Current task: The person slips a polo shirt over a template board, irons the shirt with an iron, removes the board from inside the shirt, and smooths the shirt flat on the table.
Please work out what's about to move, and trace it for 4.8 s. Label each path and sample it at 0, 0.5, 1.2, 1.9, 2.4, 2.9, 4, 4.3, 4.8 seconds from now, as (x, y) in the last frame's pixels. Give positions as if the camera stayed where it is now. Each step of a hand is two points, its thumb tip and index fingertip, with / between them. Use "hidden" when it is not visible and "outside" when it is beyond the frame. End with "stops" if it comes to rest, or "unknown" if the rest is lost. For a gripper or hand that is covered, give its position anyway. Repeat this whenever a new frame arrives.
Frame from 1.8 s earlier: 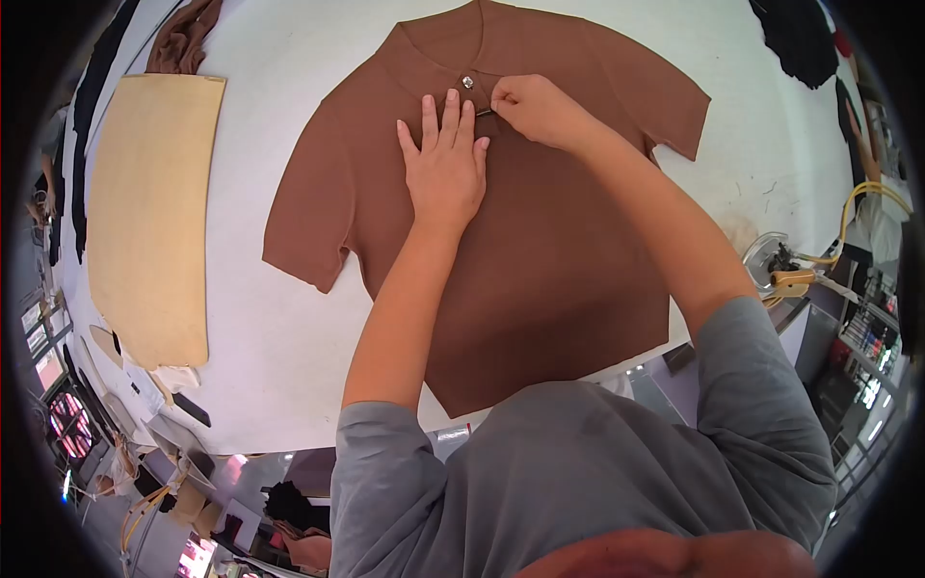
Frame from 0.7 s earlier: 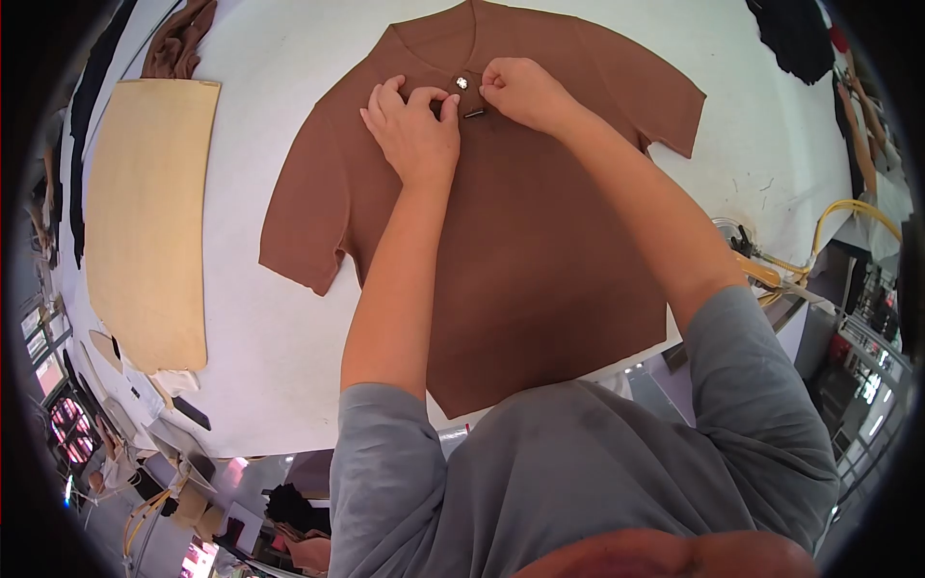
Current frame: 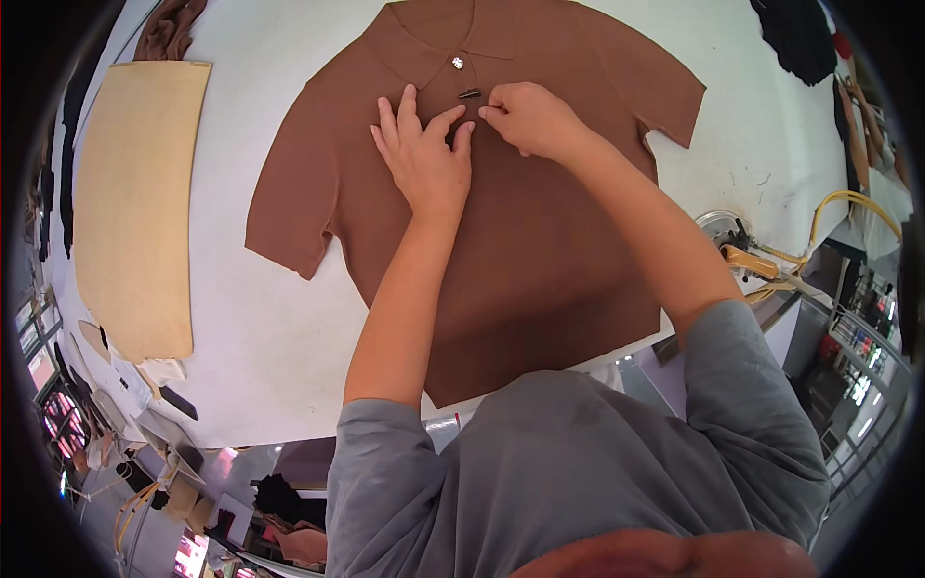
brown polo shirt: (494, 195) (500, 203) (532, 234) (494, 117) (471, 83) (430, 511) (315, 566) (316, 547) (316, 533)
left hand: (463, 125)/(457, 108) (454, 148)/(434, 109) (403, 372)/(399, 353) (338, 218)/(349, 226) (296, 212)/(299, 188) (376, 556)/(361, 546) outside (344, 574)/(349, 570) (323, 569)/(326, 566)
right hand: (503, 116)/(505, 128) (534, 132)/(537, 100) (682, 287)/(671, 267) (639, 124)/(634, 136) (671, 97)/(655, 88) (527, 479)/(504, 446) (272, 552)/(268, 542) (281, 544)/(277, 539) (267, 532)/(264, 525)

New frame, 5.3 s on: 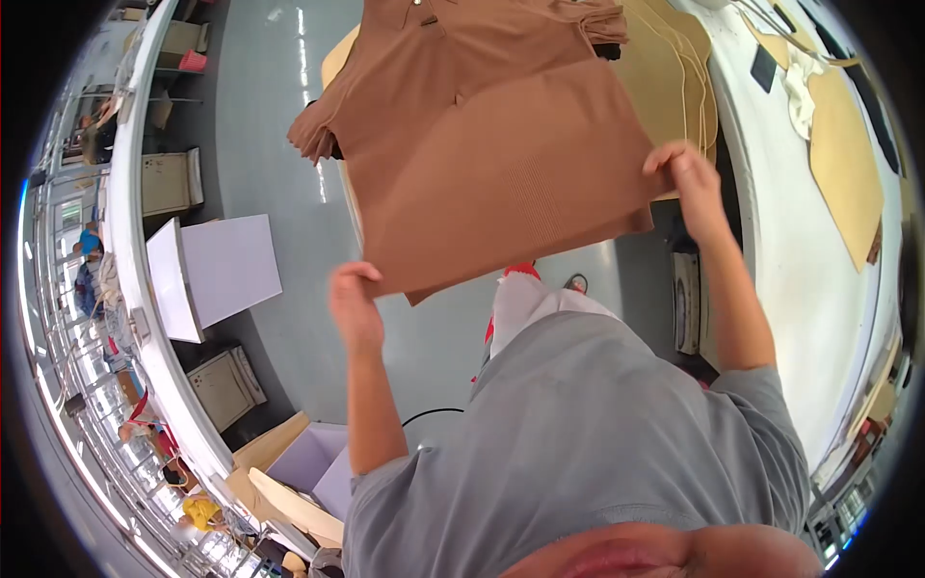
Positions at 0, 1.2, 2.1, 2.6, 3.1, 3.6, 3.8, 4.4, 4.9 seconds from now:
brown polo shirt: (491, 144) (458, 92) (472, 105) (505, 20) stops
tan template board: (844, 166) (844, 166) (844, 166) (844, 166) (844, 166) (844, 166) (844, 166) (853, 167) (803, 303)
left hand: (352, 276)/(369, 269) outside (307, 140)/(298, 129) (306, 181)/(302, 173) (464, 388)/(455, 392) (600, 296)/(586, 287) (757, 263)/(751, 249) (870, 215)/(868, 216) (805, 261)/(814, 244)
right hand: (671, 155)/(658, 163) outside (618, 17)/(603, 1) (645, 41)/(636, 20) (757, 265)/(761, 256) (768, 393)/(776, 398) (771, 395)/(780, 399) (768, 399)/(780, 399) (813, 349)/(822, 348)

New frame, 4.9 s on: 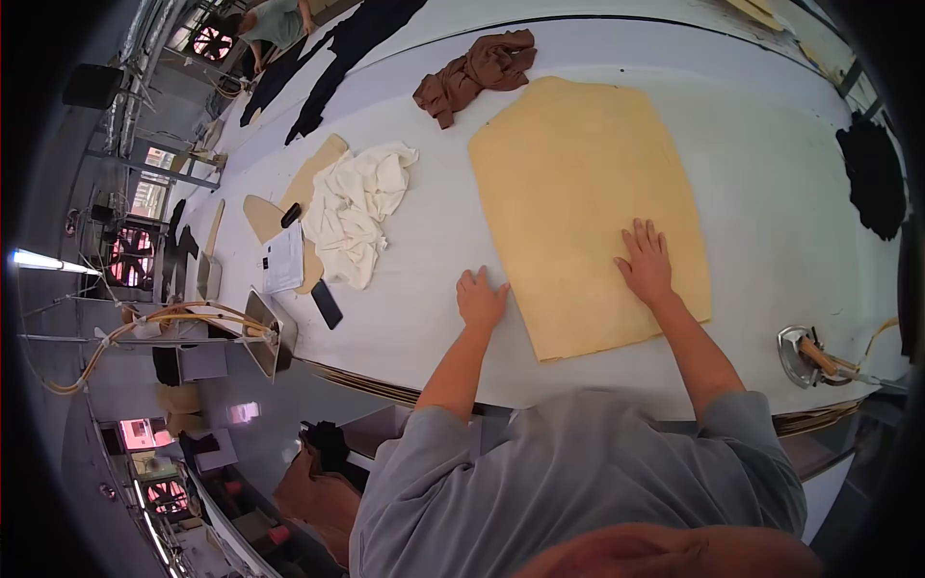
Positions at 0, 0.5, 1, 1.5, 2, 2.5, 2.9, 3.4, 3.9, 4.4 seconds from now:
brown polo shirt: (488, 65) (488, 65) (607, 149) (632, 362) (677, 296) (711, 316) (639, 265) (634, 292) (695, 285) (643, 252)
tan template board: (593, 217) (684, 320) stops
left hand: (499, 285)/(478, 267) (498, 100)/(503, 111) (581, 232)/(578, 227) (572, 386)/(567, 369) (457, 258)/(452, 253) (304, 127)/(310, 120) (597, 339)/(595, 310) (574, 394)/(572, 386) (532, 240)/(531, 225) (527, 304)/(533, 302)
right hand: (622, 259)/(625, 233) (633, 260)/(642, 235) (641, 260)/(661, 234) (697, 331)/(696, 323) (825, 237)/(819, 239) unknown

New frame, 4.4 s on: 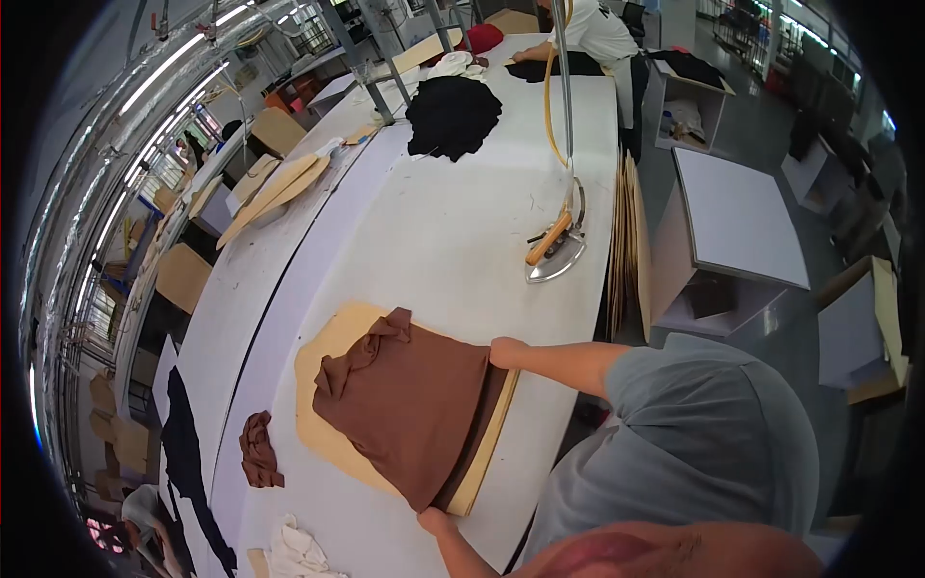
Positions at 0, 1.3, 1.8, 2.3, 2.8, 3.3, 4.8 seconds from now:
brown polo shirt: (409, 405) (215, 355) (304, 368) (360, 375) (404, 404) (409, 412) (406, 396)
tan template board: (397, 407) (397, 407) (397, 407) (397, 407) (397, 407) (413, 420) (416, 399)
left hand: (428, 504)/(432, 498) (260, 467)/(252, 450) (306, 504)/(299, 493) (406, 492)/(391, 473) (441, 492)/(428, 483) (285, 418)/(276, 437) (286, 519)/(282, 511)
right hand: (502, 360)/(506, 364) (299, 246)/(292, 253) (371, 219)/(362, 220) (456, 317)/(440, 320) (485, 346)/(473, 338) (319, 292)/(327, 279) (396, 216)/(391, 225)

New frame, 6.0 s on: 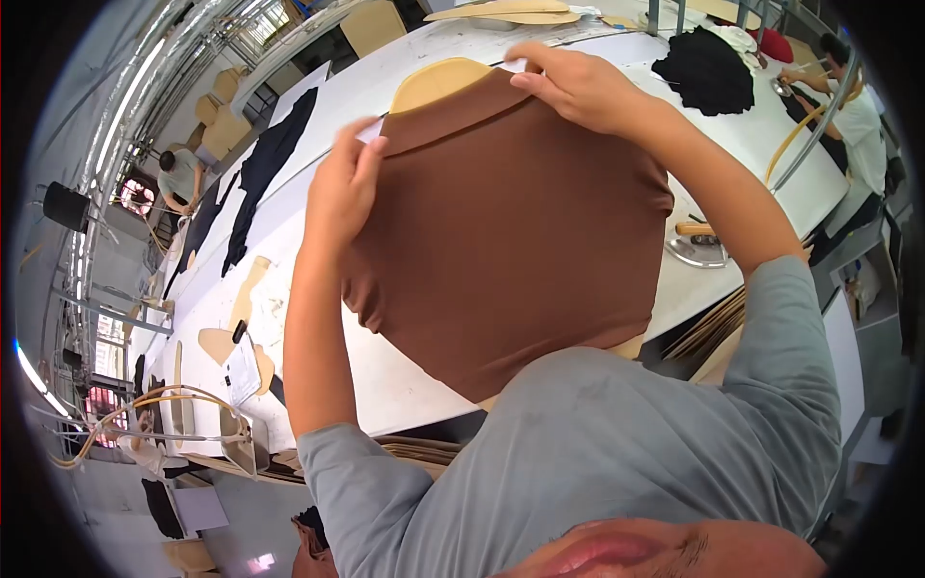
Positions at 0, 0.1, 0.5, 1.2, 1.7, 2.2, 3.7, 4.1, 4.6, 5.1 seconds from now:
brown polo shirt: (506, 238) (503, 239) (497, 229) (509, 253) (522, 272) (515, 272) (514, 275) (520, 275) (534, 245) (531, 241)
tan template board: (506, 238) (503, 239) (500, 234) (513, 265) (525, 284) (518, 283) (514, 288) (519, 285) (505, 317) (505, 317)
left hand: (381, 151)/(374, 158) (387, 154)/(381, 162) (334, 207)/(342, 202) (430, 346)/(443, 345) (457, 390)/(473, 390) (432, 361)/(444, 347) (425, 370)/(427, 349) (454, 362)/(463, 353) (372, 335)/(384, 326) (414, 334)/(406, 331)
right hand: (529, 83)/(543, 86) (521, 87)/(536, 88) (607, 95)/(601, 99) (638, 241)/(636, 244) (629, 237)/(630, 244) (630, 236)/(631, 247) (630, 236)/(631, 247) (628, 242)/(638, 230) (466, 274)/(451, 270) (448, 280)/(437, 277)

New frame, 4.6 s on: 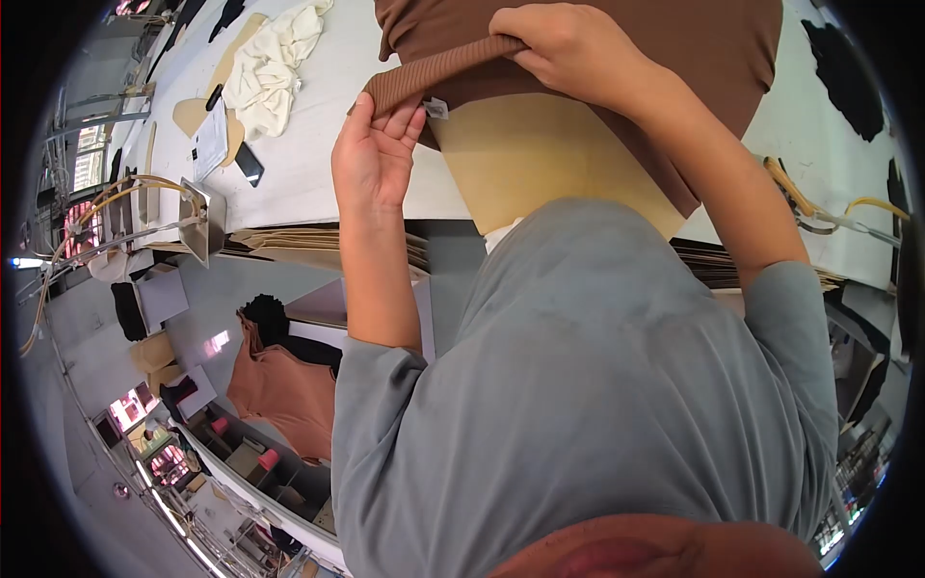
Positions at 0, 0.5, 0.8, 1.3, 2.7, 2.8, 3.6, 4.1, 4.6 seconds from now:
brown polo shirt: (636, 65) (629, 59) (616, 48) (610, 43) (601, 43) (599, 38) (585, 31) (582, 15) (573, 24)
left hand: (361, 97)/(384, 87) (423, 108)/(413, 101) (427, 116)/(422, 110) (436, 107)/(430, 101) (482, 133)/(460, 110) (486, 132)/(460, 108) (497, 140)/(473, 113) (474, 132)/(459, 117) (441, 104)/(433, 88)
right hand: (535, 51)/(516, 37) (506, 47)/(491, 38) (502, 33)/(490, 29) (501, 32)/(492, 31) (510, 29)/(511, 30) (511, 26)/(512, 27) (491, 15)/(490, 12) (503, 34)/(497, 29) (617, 144)/(616, 119)

